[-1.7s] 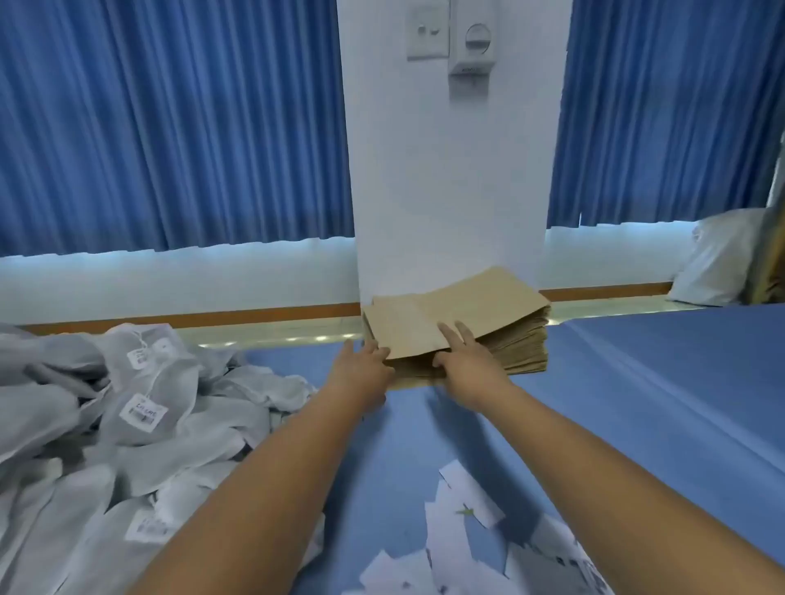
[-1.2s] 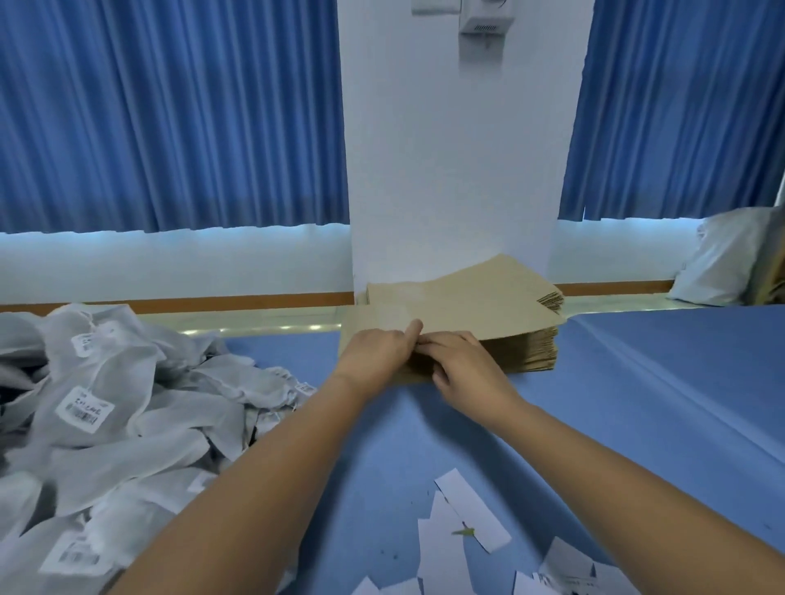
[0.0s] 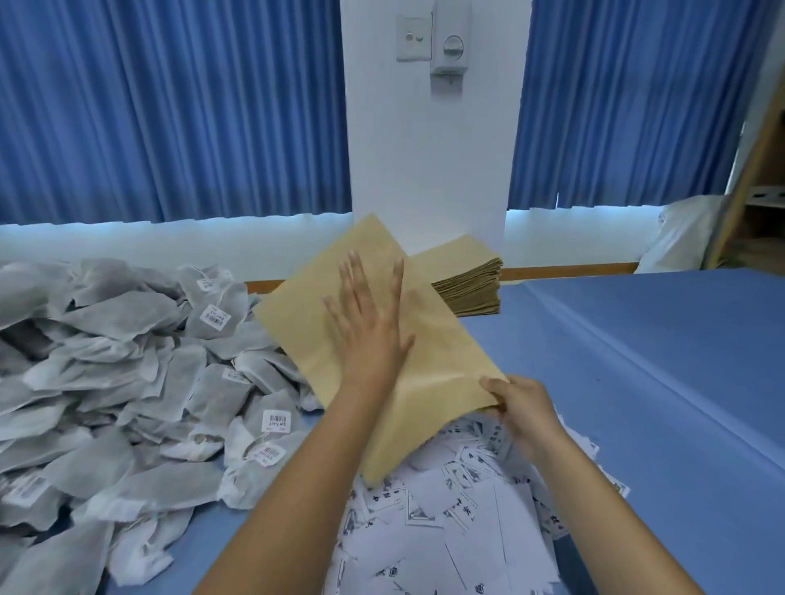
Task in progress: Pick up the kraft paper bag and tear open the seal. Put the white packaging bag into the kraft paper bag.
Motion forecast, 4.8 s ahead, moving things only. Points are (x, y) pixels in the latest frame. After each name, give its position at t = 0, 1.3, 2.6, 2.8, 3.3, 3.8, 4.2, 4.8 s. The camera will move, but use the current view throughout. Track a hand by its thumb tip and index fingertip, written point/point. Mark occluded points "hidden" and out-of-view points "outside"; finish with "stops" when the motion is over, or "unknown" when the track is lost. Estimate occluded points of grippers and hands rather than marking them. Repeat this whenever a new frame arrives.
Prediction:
kraft paper bag: (378, 343) (376, 380) (402, 385) (409, 383) (408, 389) (386, 334) (259, 279) (279, 333)
white packaging sachet: (263, 467) (263, 467) (263, 467) (263, 467) (263, 467) (263, 467) (263, 467) (295, 448)
left hand: (413, 330)/(397, 258) (429, 408)/(431, 413) (425, 408)/(430, 404) (414, 404)/(416, 408) (390, 397)/(405, 385) (329, 377)/(368, 335) (223, 344)/(264, 297) (290, 363)/(299, 346)
right hand: (482, 381)/(475, 382) (436, 401)/(422, 400) (433, 406)/(415, 404) (430, 409)/(413, 414) (437, 417)/(446, 428) (436, 407)/(442, 401) (267, 509)/(264, 420) (291, 452)/(282, 432)

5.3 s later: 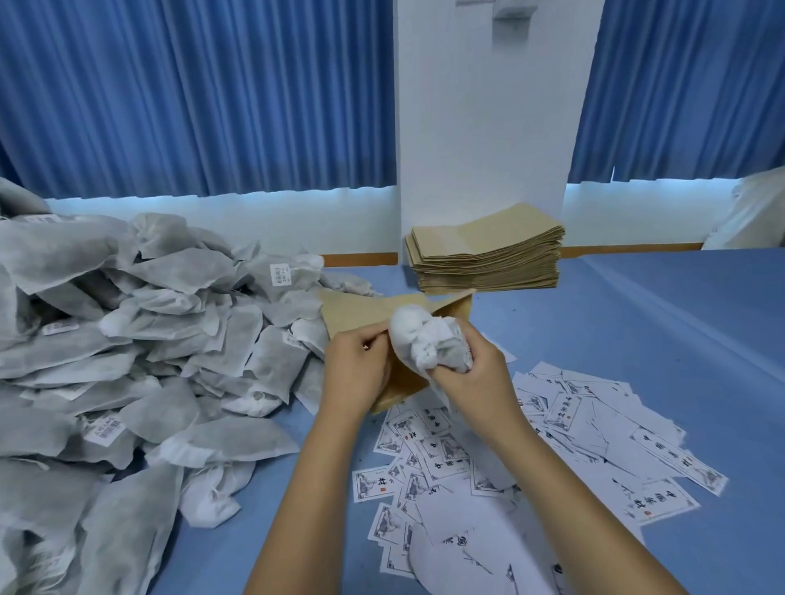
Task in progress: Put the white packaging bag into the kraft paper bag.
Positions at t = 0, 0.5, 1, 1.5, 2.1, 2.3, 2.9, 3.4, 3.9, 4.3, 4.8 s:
kraft paper bag: (380, 325) (406, 314) (402, 315) (478, 323) (485, 318) (470, 332) (466, 322) (449, 297) (466, 327) (476, 325) (459, 333)
white packaging sachet: (429, 340) (416, 342) (404, 345) (437, 322) (485, 289) stops
white packaging sachet: (356, 326) (356, 326) (356, 326) (356, 326) (356, 326) (356, 326) (372, 326) (500, 323) (491, 327) (493, 327) hidden
white packaging sachet: (312, 336) (312, 336) (312, 336) (312, 336) (312, 336) (312, 336) (312, 336) (312, 336) (312, 336) (353, 355) (478, 328)
left hand: (386, 335)/(408, 346) (425, 338)/(439, 306) (380, 313)/(405, 306) (443, 293)/(451, 300) (476, 272)/(495, 277) (389, 289)/(384, 280) (358, 341)/(361, 322) (496, 343)/(503, 324) (465, 314)/(479, 308) (351, 353)/(347, 337) (474, 333)/(473, 318)
right hand: (418, 358)/(423, 336) (431, 351)/(434, 340) (412, 329)/(409, 319) (435, 350)/(432, 353) (525, 308)/(525, 296) (530, 307)/(521, 310) (529, 308)/(517, 306) (526, 306)/(511, 302) (531, 309)/(510, 313) (540, 310)/(528, 308) (500, 311)/(482, 317)

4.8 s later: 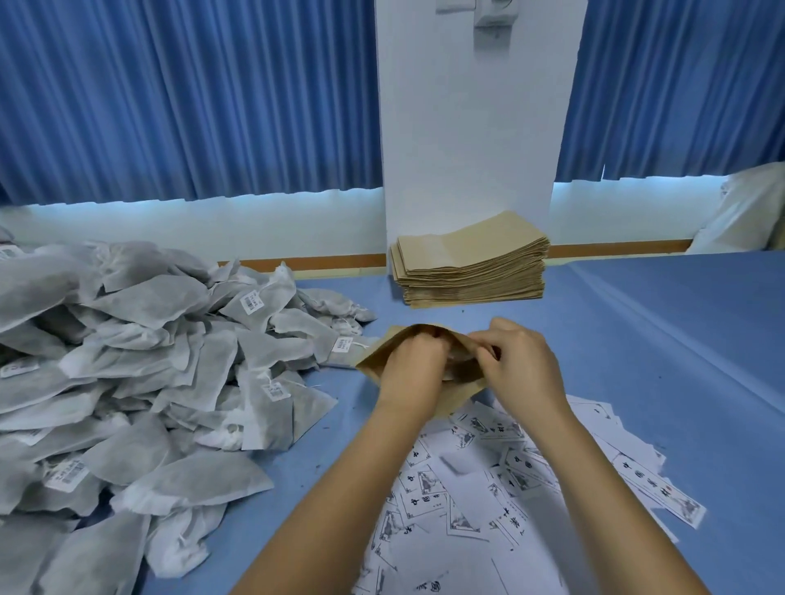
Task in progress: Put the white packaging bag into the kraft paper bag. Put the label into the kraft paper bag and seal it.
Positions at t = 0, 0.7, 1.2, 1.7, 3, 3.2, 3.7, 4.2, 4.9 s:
kraft paper bag: (435, 362) (478, 344) (461, 348) (472, 347) (466, 364) (458, 358) (459, 363) (465, 363) (471, 363)
white packaging sachet: (451, 362) (490, 356) (490, 356) hidden hidden hidden hidden hidden hidden
printed paper label: hidden (430, 411) (483, 374) (478, 375) (467, 385) (467, 385) (467, 385) hidden hidden
left hand: (452, 359)/(452, 342) (420, 394)/(423, 397) (483, 351)/(481, 359) (492, 384)/(473, 368) (427, 393)/(424, 396) (404, 369)/(405, 372) (440, 383)/(441, 389) (432, 378)/(436, 373) (456, 395)/(446, 384)
right hand: (477, 340)/(459, 345) (541, 328)/(528, 327) (511, 326)/(492, 330) (504, 327)/(494, 328) (515, 373)/(537, 365) (514, 393)/(518, 385) (495, 403)/(497, 401) (502, 409)/(516, 401) (486, 397)/(488, 393)

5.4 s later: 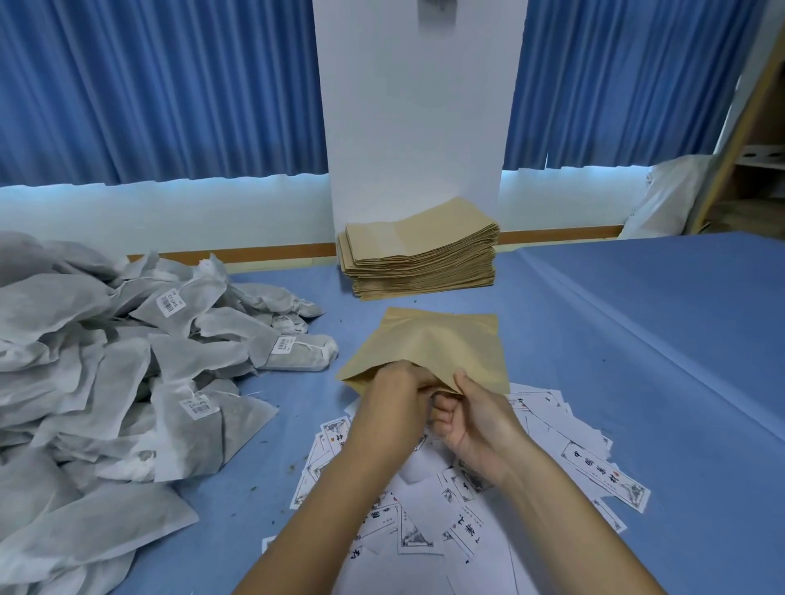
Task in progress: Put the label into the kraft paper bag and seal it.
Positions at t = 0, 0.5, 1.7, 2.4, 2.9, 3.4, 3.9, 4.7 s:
kraft paper bag: (429, 350) (436, 352) (417, 354) (439, 361) (452, 362) (465, 363) (455, 359) (444, 357)
left hand: (423, 390)/(439, 388) (405, 420)/(439, 385) (409, 376)/(409, 390) (394, 381)/(398, 406) (396, 382)/(387, 400) (422, 398)/(407, 418) (413, 388)/(404, 412) (404, 382)/(393, 403)
right hand: (451, 370)/(435, 386) (451, 385)/(436, 396) (427, 380)/(416, 384) (423, 395)/(427, 399) (420, 398)/(427, 397) (419, 398)/(417, 403) (431, 399)/(441, 398) (459, 384)/(467, 386)

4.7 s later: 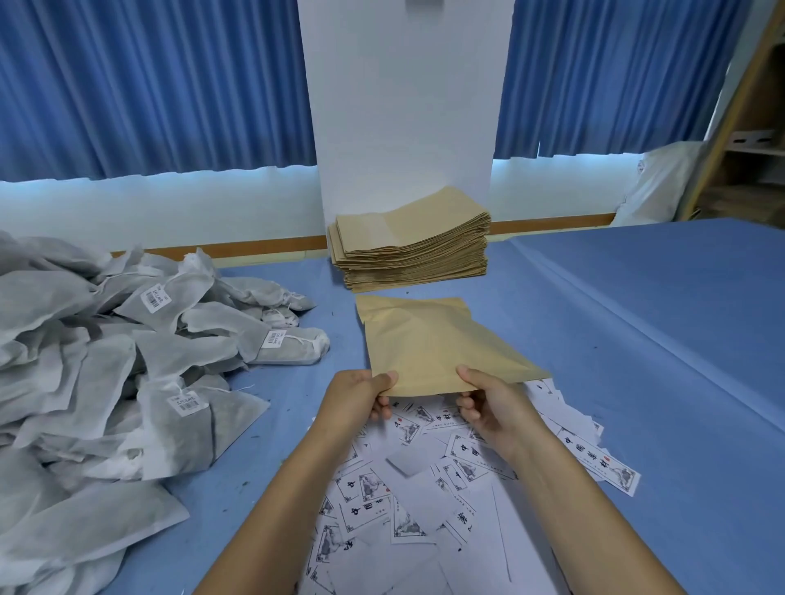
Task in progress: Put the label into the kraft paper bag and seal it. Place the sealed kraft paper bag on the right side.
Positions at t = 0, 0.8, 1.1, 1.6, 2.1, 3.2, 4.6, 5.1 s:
kraft paper bag: (435, 347) (415, 340) (397, 350) (418, 320) (701, 304) outside stops
left hand: (395, 373)/(384, 394) (363, 364)/(358, 374) (399, 377)/(399, 386) (349, 335)/(349, 355) (648, 298)/(657, 328) (478, 287)/(465, 296) (389, 236)/(388, 272) (405, 257)/(412, 266)
right hand: (451, 374)/(459, 376) (486, 370)/(481, 376) (429, 396)/(417, 393) (448, 385)/(440, 354) (756, 396)/(762, 358) (495, 295)/(492, 304) (424, 251)/(427, 257) (424, 270)/(426, 272)

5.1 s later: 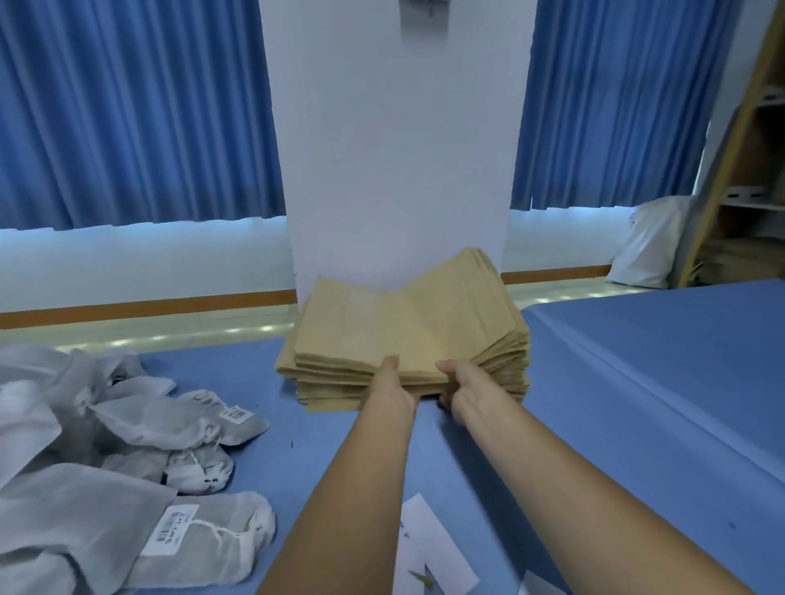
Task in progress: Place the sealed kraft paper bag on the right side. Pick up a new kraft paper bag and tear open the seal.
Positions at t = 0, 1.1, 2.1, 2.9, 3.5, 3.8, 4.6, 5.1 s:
stack of kraft paper bags: (407, 341) (440, 543) outside stops
kraft paper bag: (407, 320) (418, 445) (409, 487) hidden hidden hidden hidden hidden
left hand: (405, 352)/(414, 362) outside (296, 571)/(335, 483) outside outside outside outside unknown
right hand: (432, 369)/(435, 373) (462, 489)/(473, 502) (576, 434)/(601, 450) outside outside outside outside outside

